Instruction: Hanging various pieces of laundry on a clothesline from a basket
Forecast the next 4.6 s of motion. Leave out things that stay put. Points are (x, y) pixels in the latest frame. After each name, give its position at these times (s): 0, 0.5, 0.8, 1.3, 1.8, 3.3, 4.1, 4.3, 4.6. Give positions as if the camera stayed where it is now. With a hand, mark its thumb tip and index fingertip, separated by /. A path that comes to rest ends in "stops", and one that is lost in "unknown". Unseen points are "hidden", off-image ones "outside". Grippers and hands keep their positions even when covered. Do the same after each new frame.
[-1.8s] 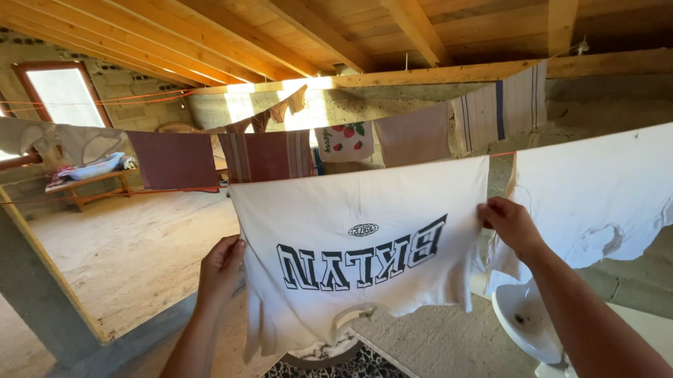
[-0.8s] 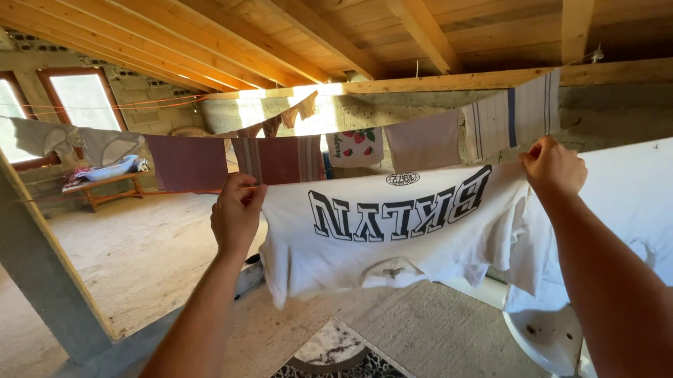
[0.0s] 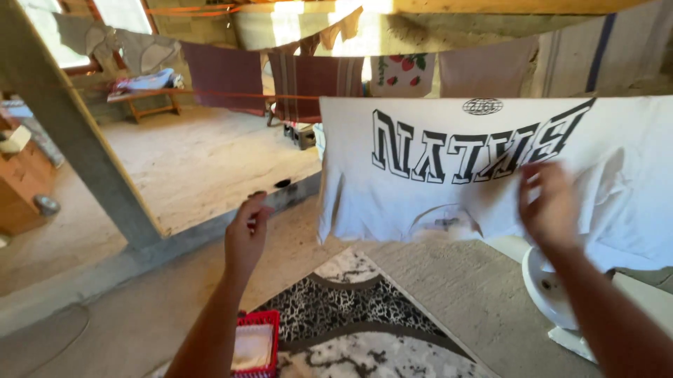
white embossed towel: (250, 347) (250, 347) (250, 347) (250, 347) (250, 347) (232, 345) (197, 318) (190, 308) (172, 319)
left hand: (265, 213)/(265, 197) outside/(230, 373) outside outside outside outside (141, 358)/(150, 351) (133, 305)/(146, 300) (146, 281)/(152, 284)
right hand: (526, 182)/(524, 172) (362, 343)/(363, 336) outside outside (255, 372)/(258, 374) (247, 345)/(250, 346) (209, 286)/(203, 292) (196, 274)/(185, 277) (165, 260)/(150, 261)

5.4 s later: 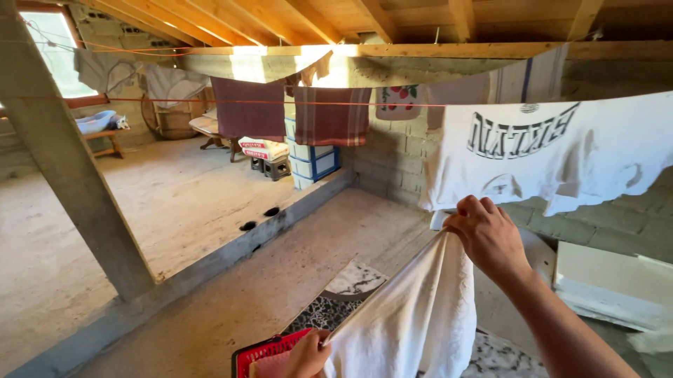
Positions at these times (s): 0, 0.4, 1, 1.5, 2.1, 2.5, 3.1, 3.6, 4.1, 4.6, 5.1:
white embossed towel: (415, 320) (471, 346) (438, 310) (314, 152) (307, 190) (305, 201) (290, 197) (281, 174) (287, 212) (307, 221) (304, 231)
left hand: (327, 344)/(331, 342) (325, 347)/(324, 348) (322, 285)/(317, 290) (214, 162)/(223, 166) (219, 168)/(227, 166) (212, 188)/(223, 198) (164, 108)/(173, 122) (102, 78)/(114, 87) (148, 145)/(146, 151) (139, 143)/(141, 149) (146, 164)/(139, 166)
right hand: (448, 231)/(449, 224) (561, 261)/(554, 260) (561, 243)/(565, 254) (279, 54)/(269, 29) (389, 170)/(400, 173) (394, 191)/(405, 189) (413, 194)/(409, 193) (436, 66)/(431, 67) (409, 136)/(415, 136) (419, 140)/(432, 140) (426, 153)/(431, 153)

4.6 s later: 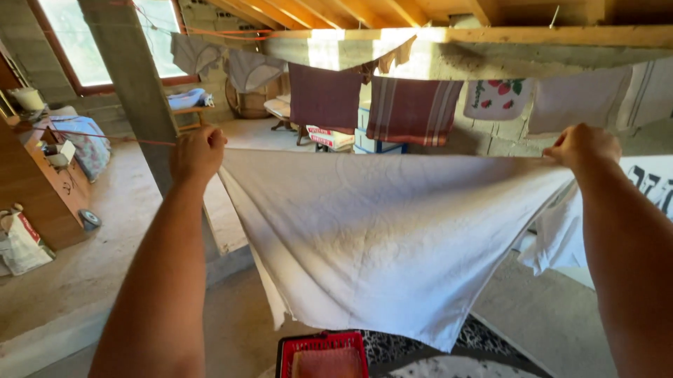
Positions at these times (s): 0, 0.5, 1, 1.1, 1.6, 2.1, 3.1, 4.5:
white embossed towel: (379, 236) (372, 247) (373, 230) (376, 237) (380, 238) (384, 235) (362, 319) hidden
red plastic basket: (323, 359) (323, 359) (323, 359) (323, 359) (323, 359) (323, 359) (323, 359) (313, 376)
left hand: (217, 135)/(218, 142) (221, 157)/(215, 159) (215, 126)/(213, 133) (220, 132)/(218, 138) (227, 145)/(224, 147) (240, 197)/(237, 194) outside outside
right hand: (538, 157)/(557, 158) (550, 176)/(557, 177) (589, 149)/(598, 152) (586, 153)/(598, 156) (580, 155)/(593, 159) (531, 221)/(531, 221) outside outside

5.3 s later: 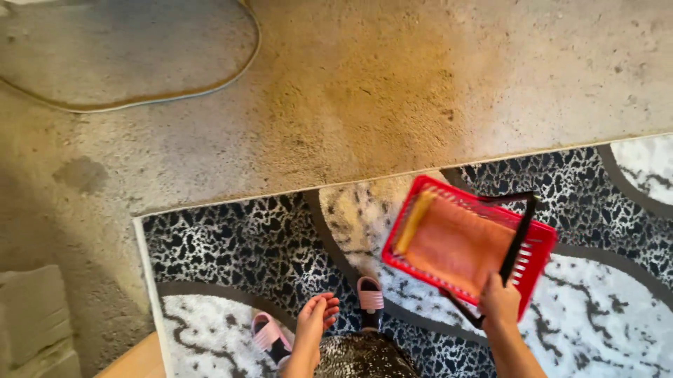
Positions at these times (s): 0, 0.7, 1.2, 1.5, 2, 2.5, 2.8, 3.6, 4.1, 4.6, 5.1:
red plastic basket: (468, 248) (254, 258) (233, 263) (229, 266) (232, 256) (232, 256) (232, 256) (232, 256) (232, 256) hidden hidden
orange cloth: (461, 245) (461, 245) (461, 245) (461, 245) (461, 245) (273, 254) (263, 253) (197, 363) outside outside outside
left hand: (322, 298)/(332, 297) (211, 350)/(221, 344) (186, 368)/(198, 362) (192, 358)/(204, 354) (232, 345)/(240, 343) (229, 353)/(239, 351) (229, 347)/(239, 344) outside unknown
right hand: (490, 278)/(492, 285) (267, 296)/(269, 300) (229, 297)/(238, 307) (195, 310)/(214, 295) (296, 297)/(303, 293) (290, 284)/(311, 274) (288, 279)/(292, 283) outside outside unknown

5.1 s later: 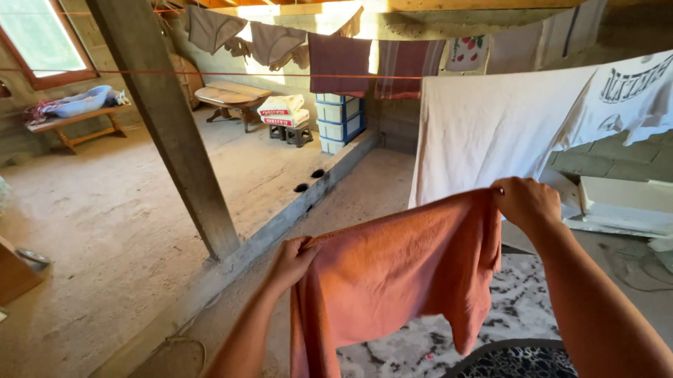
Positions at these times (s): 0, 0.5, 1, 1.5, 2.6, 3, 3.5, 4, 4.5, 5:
orange cloth: (394, 273) (415, 231) (296, 134) (289, 191) (292, 191) (287, 163) (282, 187) (285, 182) (282, 184) (297, 190)
left hand: (321, 245)/(316, 258) (321, 206)/(308, 218) (187, 140)/(192, 148) (186, 166)/(192, 177) (152, 168)/(150, 175) (65, 53)/(69, 71) (107, 98)/(105, 106) (121, 125)/(124, 130) (102, 112)/(106, 115) (130, 115)/(130, 116)
right hand: (505, 192)/(493, 194) (490, 100)/(495, 110) (294, 87)/(291, 67) (384, 149)/(390, 145) (407, 145)/(404, 145) (420, 42)/(415, 38) (392, 92)/(395, 89) (403, 97)/(406, 98) (420, 98)/(409, 86) (419, 103)/(413, 99)

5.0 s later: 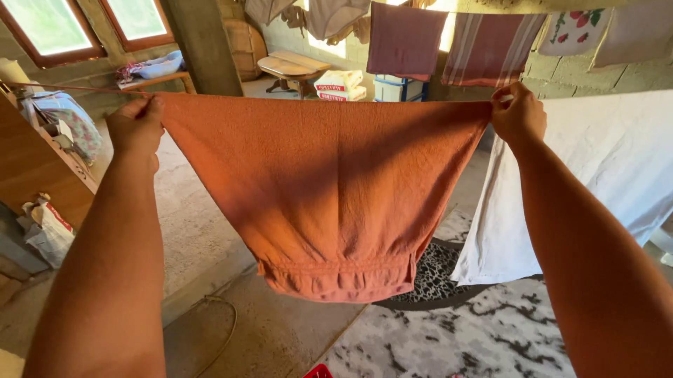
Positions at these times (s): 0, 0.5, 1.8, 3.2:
orange cloth: (334, 189) (336, 183) (339, 241) hidden
left hand: (157, 98)/(159, 97) (167, 106)/(172, 103) outside outside
right hand: (501, 104)/(495, 98) (513, 109)/(519, 99) outside outside

